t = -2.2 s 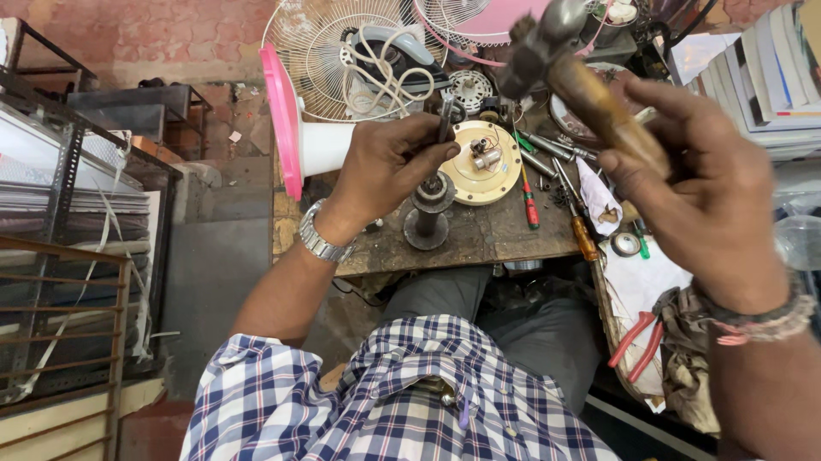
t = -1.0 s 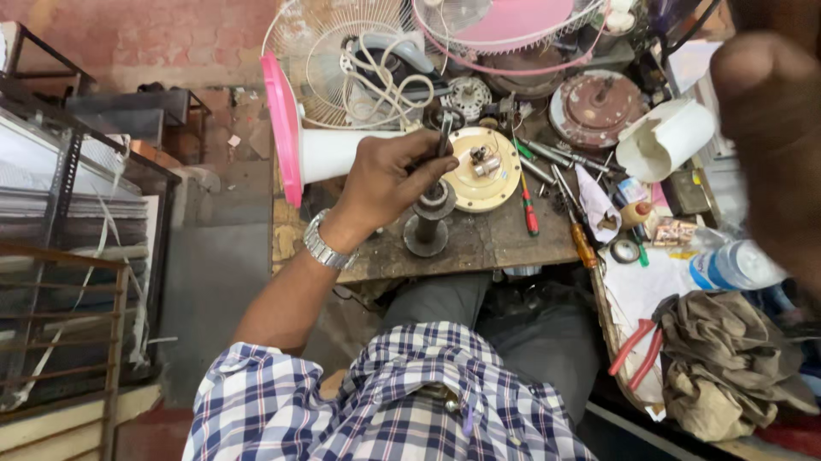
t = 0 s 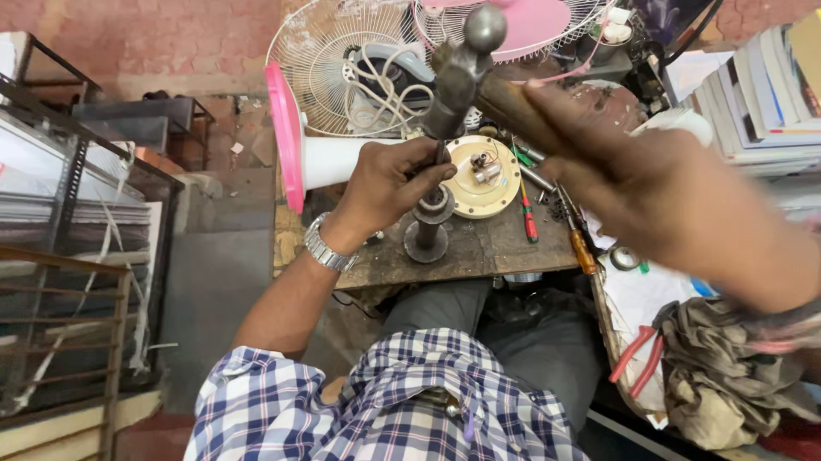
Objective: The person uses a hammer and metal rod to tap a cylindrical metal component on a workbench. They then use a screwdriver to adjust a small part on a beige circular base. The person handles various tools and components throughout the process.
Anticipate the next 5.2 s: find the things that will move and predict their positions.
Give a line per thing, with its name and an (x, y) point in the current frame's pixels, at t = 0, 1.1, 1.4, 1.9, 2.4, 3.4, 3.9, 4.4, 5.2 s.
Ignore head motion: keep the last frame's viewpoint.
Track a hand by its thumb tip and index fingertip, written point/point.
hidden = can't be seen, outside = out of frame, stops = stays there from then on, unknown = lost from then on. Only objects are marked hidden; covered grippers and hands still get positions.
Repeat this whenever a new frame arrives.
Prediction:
ball-peen hammer with wooden handle: (513, 102) (529, 91) (535, 88) (588, 9) (590, 67) (593, 147) (587, 139) (593, 115) (606, 60)
cylindrical metal rotor on a steel shaft: (435, 192) (436, 191) (435, 198) (438, 193) (437, 193) (405, 170) (428, 192) (432, 189) (428, 182)
left hand: (452, 171)/(444, 165) (452, 176)/(443, 169) (455, 181)/(449, 165) (454, 179)/(446, 171) (454, 179)/(446, 171) (411, 171)/(421, 171) (441, 213)/(433, 170) (442, 213)/(435, 171) (442, 209)/(432, 164)
right hand: (610, 158)/(594, 92) (589, 175)/(580, 86) (588, 167)/(579, 77) (577, 175)/(567, 84) (580, 179)/(569, 94) (619, 204)/(635, 147) (618, 198)/(632, 140) (600, 161)/(611, 66) (635, 143)/(639, 42)

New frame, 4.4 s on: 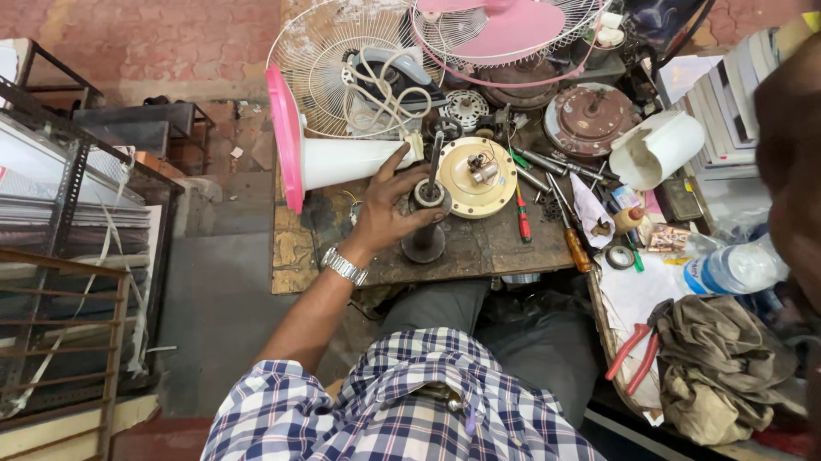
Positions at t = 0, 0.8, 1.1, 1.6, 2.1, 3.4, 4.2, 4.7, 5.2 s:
ball-peen hammer with wooden handle: (580, 120) (590, 67) (660, 74) (556, 99) (523, 79) (498, 58) outside (461, 80) (460, 35)
cylindrical metal rotor on a steel shaft: (428, 193) (425, 187) (386, 158) (409, 184) (408, 179) (413, 178) stops
left hand: (439, 217)/(432, 176) (439, 213)/(429, 169) (397, 167)/(401, 157) (433, 199)/(425, 171) (437, 185)/(420, 162) (441, 192)/(419, 163) (438, 176)/(421, 166) stops
right hand: (587, 161)/(595, 73) (618, 143)/(619, 51) (681, 156)/(712, 65) (581, 170)/(598, 95) (559, 153)/(565, 77) (547, 135)/(538, 58) (514, 92)/(500, 6) (525, 116)/(504, 57) (545, 90)/(521, 8)

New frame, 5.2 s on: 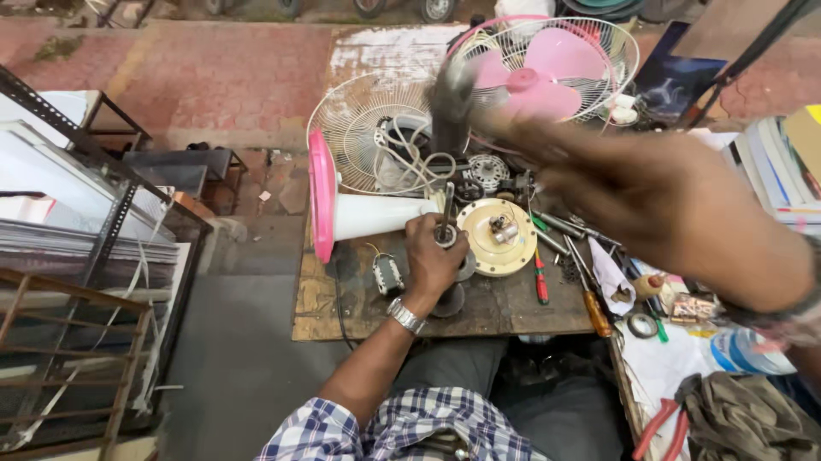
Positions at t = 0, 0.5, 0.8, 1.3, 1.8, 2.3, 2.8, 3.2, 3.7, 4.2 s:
ball-peen hammer with wooden handle: (500, 125) (563, 43) (495, 155) (503, 106) (514, 98) (523, 92) (478, 184) (526, 124) (482, 187) (483, 203)
right hand: (574, 175)/(555, 108) (603, 180)/(602, 121) (545, 199)/(527, 139) (580, 179)/(568, 129) (569, 181)/(551, 118) (565, 187)/(552, 126) (522, 215)/(502, 178) (514, 218)/(493, 158) (508, 217)/(493, 163) (540, 235)/(522, 183)

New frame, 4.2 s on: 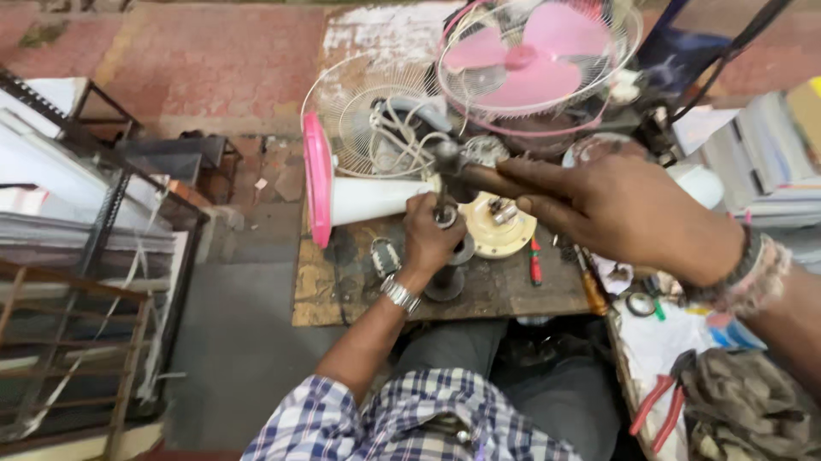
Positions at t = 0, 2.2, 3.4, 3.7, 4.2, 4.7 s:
ball-peen hammer with wooden handle: (485, 179) (488, 158) (515, 129) (525, 118) (543, 191) (602, 129)
right hand: (543, 212)/(525, 158) (559, 196)/(520, 153) (557, 190)/(542, 126) (579, 175)/(564, 119) (565, 237)/(561, 179) (555, 212)/(529, 161)

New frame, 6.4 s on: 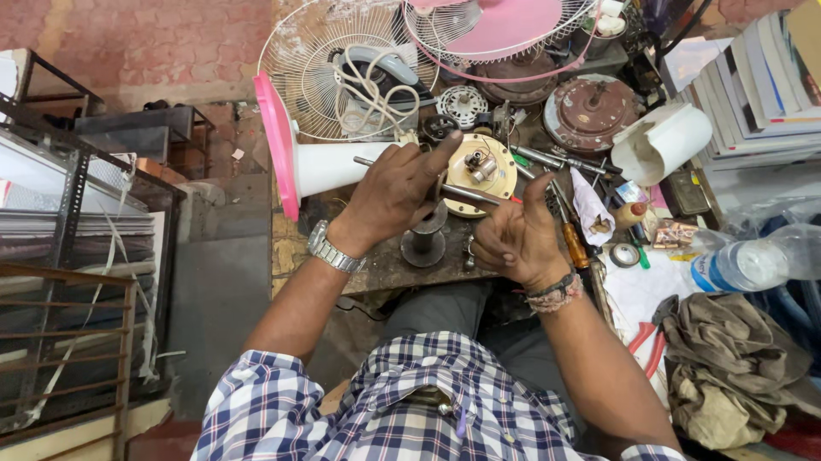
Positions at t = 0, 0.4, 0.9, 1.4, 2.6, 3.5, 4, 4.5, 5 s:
ball-peen hammer with wooden handle: (485, 256) (485, 256) (496, 262) (522, 191) (577, 60) (496, 251) (482, 257) stops
cylindrical metal rotor on a steel shaft: (423, 181) (409, 173) (402, 195) (419, 184) (415, 178) (399, 171) (427, 185) stops
left hand: (431, 200)/(456, 132) (431, 192)/(405, 114) (425, 207)/(410, 166) (448, 190)/(432, 177) (443, 185)/(424, 170) (420, 185)/(405, 151) (444, 199)/(459, 145) (437, 196)/(456, 150) (440, 208)/(450, 161)
right hand: (553, 176)/(452, 199) (482, 237)/(493, 200) (518, 277)/(523, 264) (537, 226)/(540, 202) (519, 165)/(477, 116) (501, 261)/(503, 237) (562, 172)/(458, 191) (565, 171)/(456, 195) (558, 174)/(451, 197)

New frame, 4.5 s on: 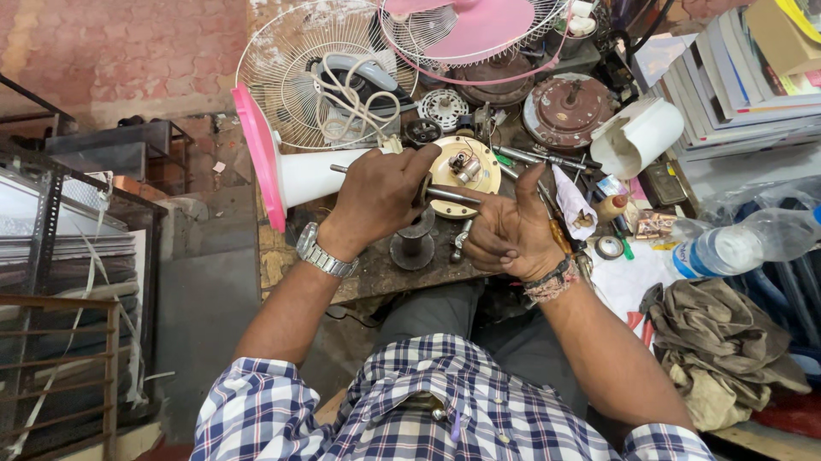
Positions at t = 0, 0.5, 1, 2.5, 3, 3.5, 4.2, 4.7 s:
ball-peen hammer with wooden handle: (470, 248) (470, 248) (470, 248) (564, 47) (501, 171) (476, 254) (465, 255) (465, 255)
cylindrical metal rotor on a steel shaft: (410, 187) (407, 188) (407, 189) (397, 185) (395, 184) (388, 177) (410, 183) (411, 184)
left hand: (420, 195)/(435, 148) (424, 207)/(430, 159) (428, 207)/(420, 179) (431, 188)/(413, 184) (430, 187)/(411, 179) (406, 187)/(402, 163) (419, 181)/(426, 174) (415, 179)/(424, 175)
right hand: (542, 163)/(439, 193) (536, 166)/(433, 195) (529, 162)/(431, 194) (493, 165)/(477, 76) (527, 218)/(519, 169) (487, 272)/(478, 250) (544, 172)/(436, 192) (543, 173)/(434, 193)

